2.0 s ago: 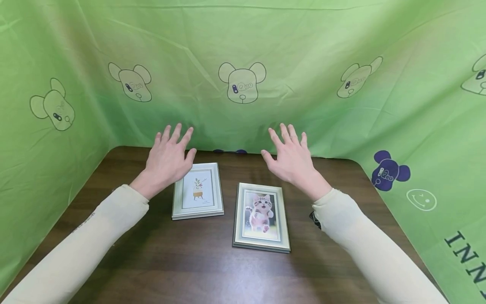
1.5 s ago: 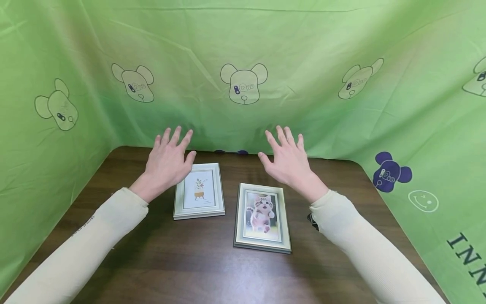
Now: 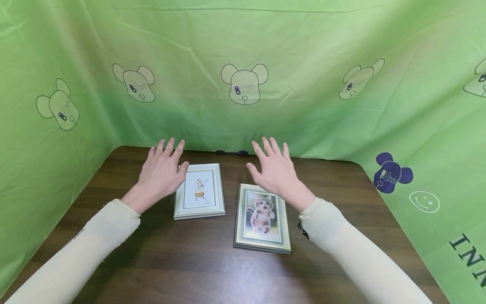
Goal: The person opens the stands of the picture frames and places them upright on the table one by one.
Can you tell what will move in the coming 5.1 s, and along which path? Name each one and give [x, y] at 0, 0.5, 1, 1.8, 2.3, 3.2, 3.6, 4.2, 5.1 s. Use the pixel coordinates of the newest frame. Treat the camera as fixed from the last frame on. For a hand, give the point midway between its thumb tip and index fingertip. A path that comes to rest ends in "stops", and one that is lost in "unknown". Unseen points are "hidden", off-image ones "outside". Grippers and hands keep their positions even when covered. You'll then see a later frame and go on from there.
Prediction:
left hand: [198, 151] [194, 153] [189, 159] [185, 178] [188, 191] [192, 201] [192, 203] [192, 203] [192, 208]
right hand: [263, 153] [261, 156] [259, 157] [252, 161] [250, 171] [247, 182] [245, 182] [241, 180] [233, 183]

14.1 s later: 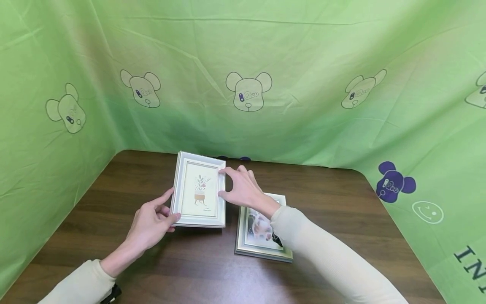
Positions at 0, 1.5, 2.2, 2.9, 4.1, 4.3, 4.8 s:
right hand: [232, 183] [234, 177] [228, 170] [220, 166] [212, 157] [212, 154] [210, 151]

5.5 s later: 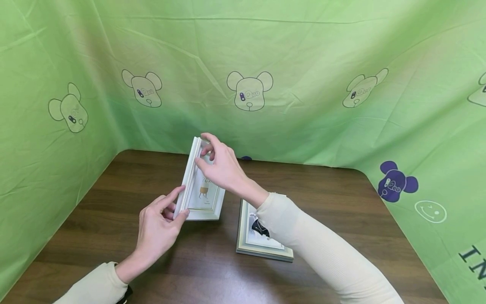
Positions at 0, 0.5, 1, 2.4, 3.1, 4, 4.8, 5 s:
white picture frame with a potted plant drawing: [204, 182] [205, 181] [205, 182] [206, 181] [209, 181] [210, 181] [214, 182] [215, 182]
left hand: [199, 198] [202, 200] [203, 200] [215, 202] [221, 207] [226, 211] [229, 206] [222, 196]
right hand: [211, 147] [213, 143] [213, 144] [218, 140] [220, 139] [222, 140] [226, 143] [227, 143]

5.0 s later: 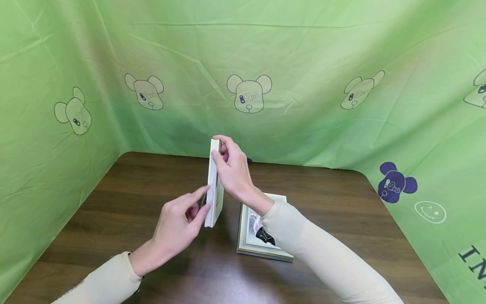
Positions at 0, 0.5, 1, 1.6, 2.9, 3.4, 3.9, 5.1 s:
left hand: [222, 196] [210, 191] [213, 194] [217, 199] stops

